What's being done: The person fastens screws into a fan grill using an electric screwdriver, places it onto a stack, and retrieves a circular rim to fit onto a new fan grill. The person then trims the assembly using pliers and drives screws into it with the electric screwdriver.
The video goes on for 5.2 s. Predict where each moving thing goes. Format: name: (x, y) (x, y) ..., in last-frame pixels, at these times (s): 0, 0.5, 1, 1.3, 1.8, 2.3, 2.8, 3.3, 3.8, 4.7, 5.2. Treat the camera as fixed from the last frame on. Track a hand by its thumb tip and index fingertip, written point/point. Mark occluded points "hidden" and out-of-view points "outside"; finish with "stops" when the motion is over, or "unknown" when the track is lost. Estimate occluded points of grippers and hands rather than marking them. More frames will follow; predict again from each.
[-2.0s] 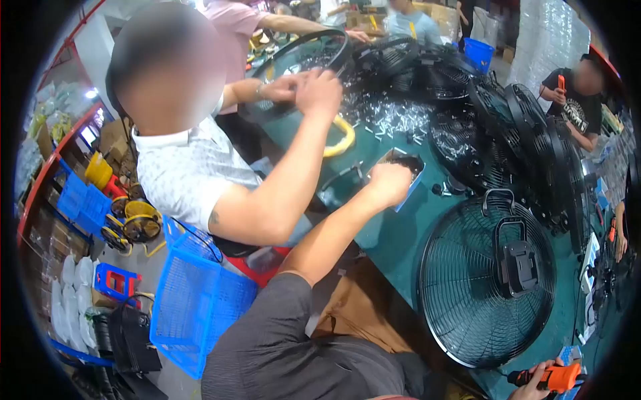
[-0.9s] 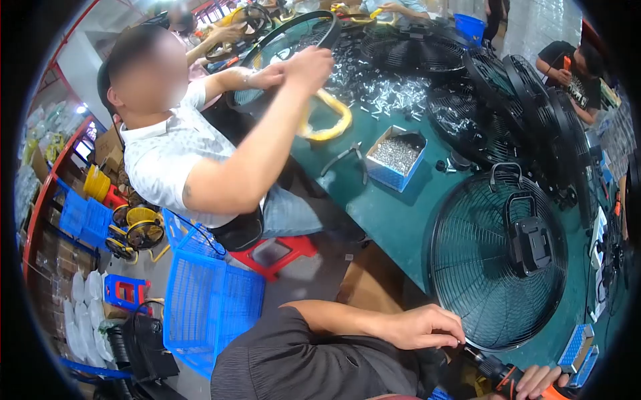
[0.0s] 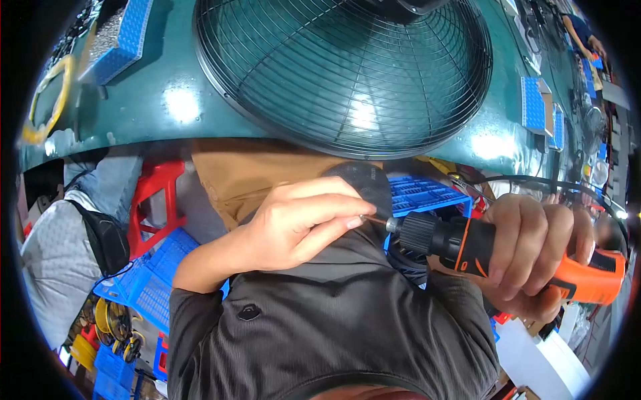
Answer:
orange and black electric screwdriver: (506, 254) (477, 218) (421, 184) (414, 177) (381, 196) (438, 151) (441, 181) (372, 192) (415, 174) (564, 243) (584, 231)
black fan grill with motor: (346, 50) (338, 60) (325, 67) (329, 68) (326, 65) (332, 71) (336, 76) (337, 70) (344, 73) (346, 38) (351, 20)
small silver screw: (369, 218) (350, 183) (322, 134) (317, 137) (317, 135) hidden hidden hidden hidden hidden hidden
left hand: (353, 224)/(368, 211) (358, 157)/(351, 104) (317, 154)/(310, 78) (302, 133)/(302, 84) (311, 156)/(303, 90) (313, 155)/(305, 93) (319, 151)/(303, 94) (314, 152)/(307, 98) (317, 148)/(311, 95) (324, 152)/(310, 81) (338, 164)/(328, 96)
right hand: (539, 311)/(583, 249) (478, 298)/(545, 234) (425, 261)/(506, 160) (421, 253)/(481, 149) (359, 276)/(455, 206) (476, 197)/(504, 116) (444, 257)/(505, 205) (337, 272)/(398, 245) (405, 256)/(469, 176) (582, 253)/(540, 188) (592, 286)/(539, 156)

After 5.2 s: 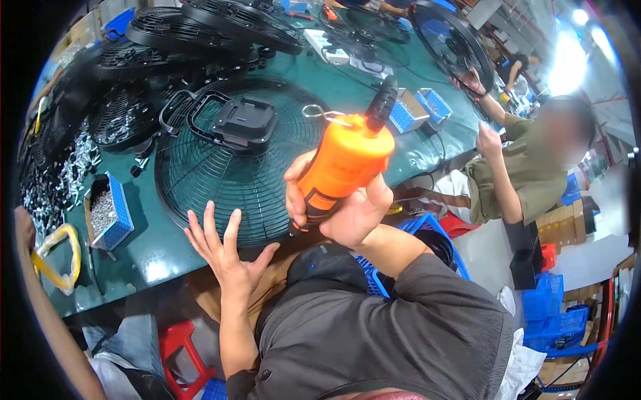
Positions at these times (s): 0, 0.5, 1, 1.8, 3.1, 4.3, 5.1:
orange and black electric screwdriver: (339, 168) (331, 198) (386, 196) (387, 196) (403, 152) (404, 154) (406, 169)
black fan grill with motor: (243, 160) (251, 166) (250, 172) stops
left hand: (272, 245)/(240, 211) (270, 246)/(240, 211) (289, 257)/(285, 246) (305, 251)/(297, 239) (407, 100)/(406, 100) (442, 91)/(444, 92) (304, 247)/(293, 235)
right hand: (392, 171)/(291, 173) (333, 216)/(299, 195) (420, 179)/(391, 166) (413, 176)/(392, 167) (408, 146)/(390, 142) (411, 148)/(389, 147) (435, 149)/(403, 143)

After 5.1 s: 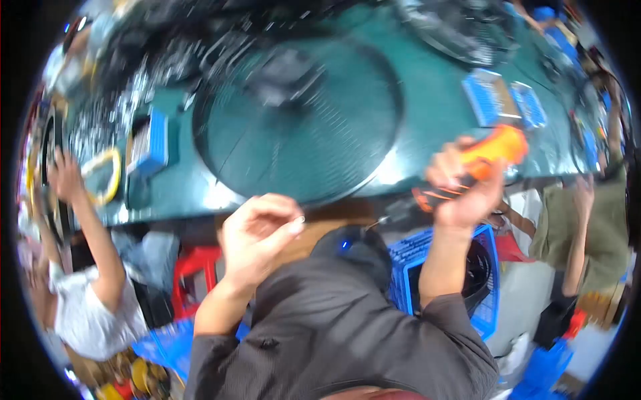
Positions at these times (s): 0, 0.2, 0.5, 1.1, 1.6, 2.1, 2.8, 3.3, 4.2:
orange and black electric screwdriver: (463, 175) (401, 231) (345, 238) (353, 232) (318, 230) (295, 196) (306, 206) (309, 205) (238, 192)
black fan grill with motor: (298, 115) (298, 115) (298, 115) (298, 115) (298, 115) (301, 149) (298, 149) (299, 151) (307, 147)
small silver screw: (301, 219) (294, 242) (282, 241) (286, 232) hidden hidden hidden hidden (242, 194)
left hand: (298, 228)/(287, 213) (290, 245)/(283, 234) (278, 244)/(271, 235) (281, 237)/(277, 227) (289, 219)/(263, 192) (295, 209)/(276, 181) (287, 205)/(276, 183) (289, 203)/(277, 181) (277, 211)/(260, 175)
right hand: (508, 162)/(468, 140) (483, 221)/(447, 170) (400, 269)/(381, 195) (396, 260)/(395, 187) (312, 288)/(323, 231) (280, 239)/(283, 173) (291, 250)/(293, 187) (291, 247)/(299, 190) (217, 219)/(212, 167)

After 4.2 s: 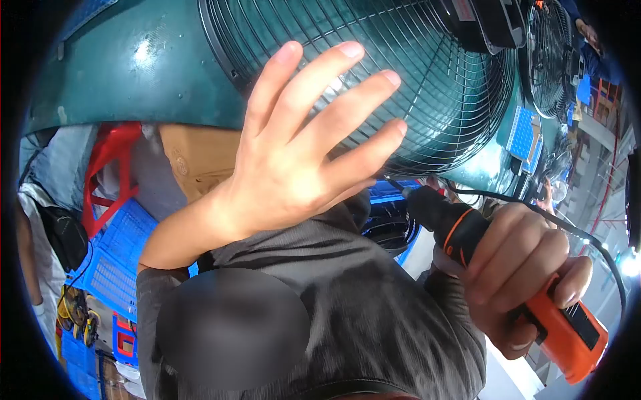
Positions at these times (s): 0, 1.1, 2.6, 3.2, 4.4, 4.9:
orange and black electric screwdriver: (501, 275) (486, 271) (480, 201) (481, 187) (473, 189) (472, 189)
black fan grill with motor: (371, 60) (368, 66) (429, 38) (587, 89) (409, 85) (400, 92)
left hand: (359, 176)/(395, 128) (377, 166)/(394, 130) (334, 161)/(418, 134) unknown
right hand: (503, 349)/(562, 296) (472, 339)/(508, 327) (506, 203)/(504, 186) (503, 188)/(498, 174) (500, 183)/(492, 167) (500, 185)/(493, 167)

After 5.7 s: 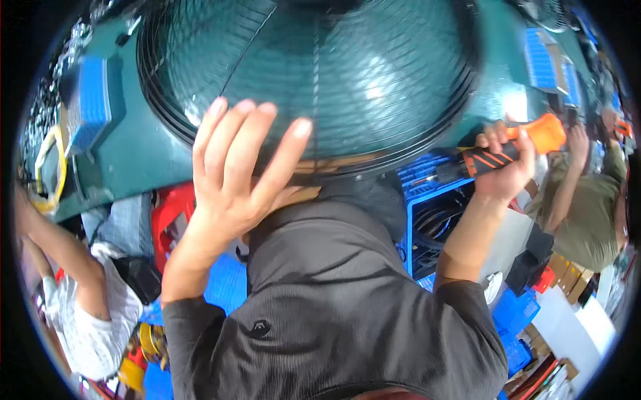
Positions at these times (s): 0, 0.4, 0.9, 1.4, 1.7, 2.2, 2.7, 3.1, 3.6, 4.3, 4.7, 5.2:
orange and black electric screwdriver: (503, 152) (538, 87) (503, 58) (512, 62) stops
black fan grill with motor: (311, 65) (319, 18) outside hidden hidden hidden (271, 18) (310, 72) (319, 80) (291, 111) (282, 88) (282, 88)
gray-handled cutting pliers: (82, 170) (82, 170) (82, 170) (82, 170) (82, 170) (82, 170) (82, 170) (82, 170) (72, 161) (59, 207) (44, 145) hidden
left hand: (299, 168)/(303, 125) (313, 202)/(294, 132) unknown
right hand: (523, 131)/(507, 113) (548, 108)/(546, 111) (512, 67)/(536, 80) (416, 55)/(398, 32) (218, 81)/(186, 127) (575, 146)/(533, 26) (592, 155)/(564, 97) (510, 139)/(501, 113) (513, 149)/(499, 114) unknown

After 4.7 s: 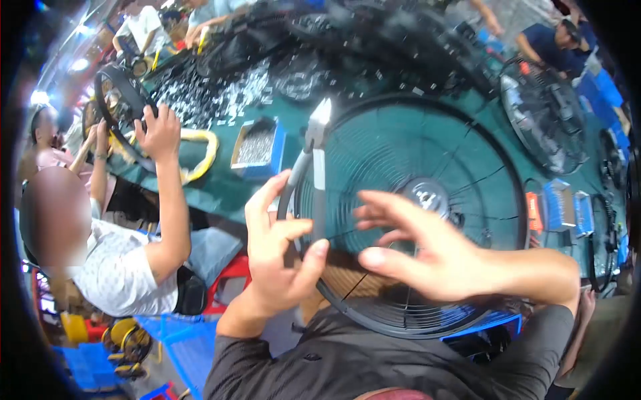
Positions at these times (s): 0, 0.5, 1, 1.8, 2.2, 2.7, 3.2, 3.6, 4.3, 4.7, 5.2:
black fan grill with motor: (409, 215) (409, 215) (409, 215) (373, 215) (375, 216) (381, 212) (377, 208) (375, 209) (381, 211) (378, 207) (391, 215)
gray-handled cutting pliers: (309, 165) (275, 190) (250, 181) (342, 217) (337, 215) (345, 222) (337, 215) (338, 225) (339, 221) (318, 209) (354, 230)
left hand: (320, 242)/(310, 225) (262, 254)/(240, 161) (243, 235)/(221, 186) (334, 286)/(315, 265) (338, 294)/(322, 268) (346, 288)/(324, 271) (337, 281)/(316, 267) (339, 283)/(317, 271) (343, 294)/(321, 275) (343, 290)/(319, 271) (359, 303)/(335, 283)
right hand: (368, 262)/(368, 198) (267, 246)/(267, 235) (237, 222)/(236, 161) (360, 220)/(346, 188) (359, 217)/(345, 187) (367, 213)/(367, 202) (364, 196)/(360, 192) (361, 218)/(363, 210) (363, 192)/(367, 195) (342, 171)/(346, 172) (385, 228)/(382, 218)

